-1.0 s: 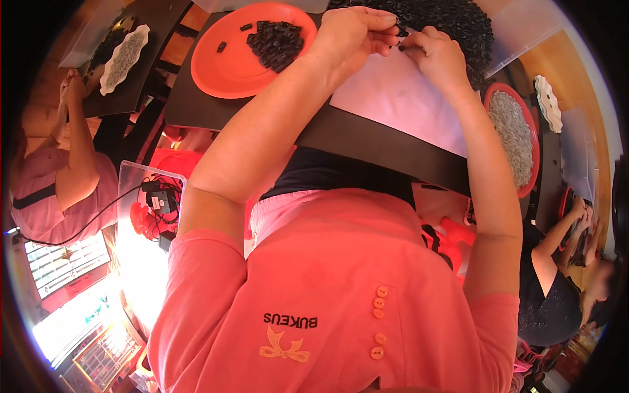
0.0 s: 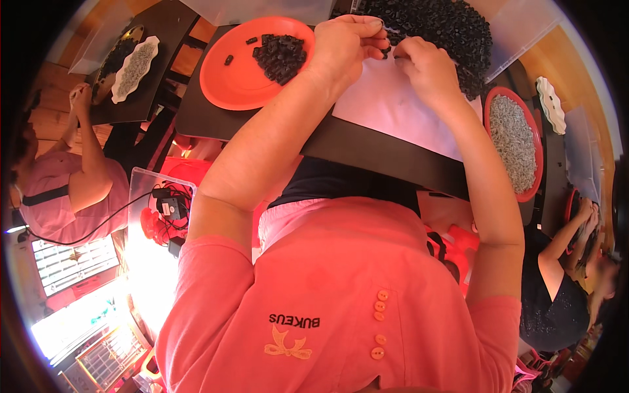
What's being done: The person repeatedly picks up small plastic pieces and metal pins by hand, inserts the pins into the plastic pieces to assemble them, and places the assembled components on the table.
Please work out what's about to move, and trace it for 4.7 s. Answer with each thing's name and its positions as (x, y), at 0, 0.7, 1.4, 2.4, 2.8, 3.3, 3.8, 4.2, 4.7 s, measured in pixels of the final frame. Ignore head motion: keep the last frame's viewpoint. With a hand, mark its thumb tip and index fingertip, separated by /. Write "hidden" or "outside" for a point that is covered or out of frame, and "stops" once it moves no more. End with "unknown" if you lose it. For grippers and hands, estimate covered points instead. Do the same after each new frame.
small black plastic piece: (386, 48) (397, 45) (408, 41) (405, 43) (407, 47) stops
left hand: (375, 23)/(379, 25) (376, 24)/(382, 24) (398, 38)/(400, 41) (400, 45)/(399, 44) (401, 48)/(399, 53) (405, 52)/(404, 55) (397, 50)/(400, 57) stops
right hand: (401, 61)/(398, 55) (371, 65)/(364, 56) (420, 40)/(418, 32) (413, 47)/(410, 38) (412, 49)/(410, 39) (417, 50)/(418, 40) (417, 51)/(412, 41) (416, 50)/(412, 43) (420, 48)/(419, 42)

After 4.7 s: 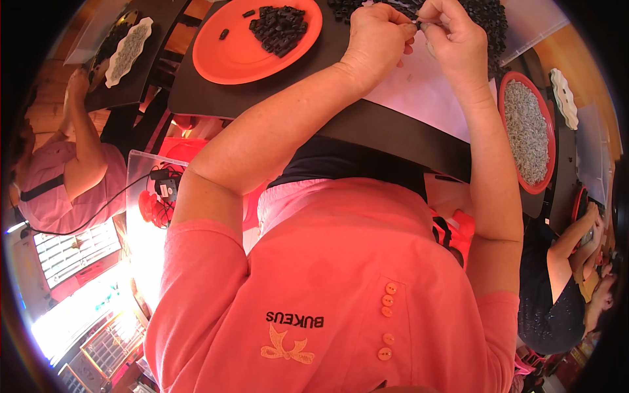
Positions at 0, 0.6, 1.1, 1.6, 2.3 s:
small black plastic piece: (418, 25) (416, 26) (411, 25) (394, 24) hidden
left hand: (411, 27)/(412, 34) (409, 26)/(410, 32) (409, 24)/(407, 22) (380, 2)/(381, 1) (408, 72)/(400, 63)
right hand: (431, 23)/(431, 16) (426, 24)/(423, 10) (412, 31)/(397, 9) (420, 16)/outside (459, 46)/(457, 42)

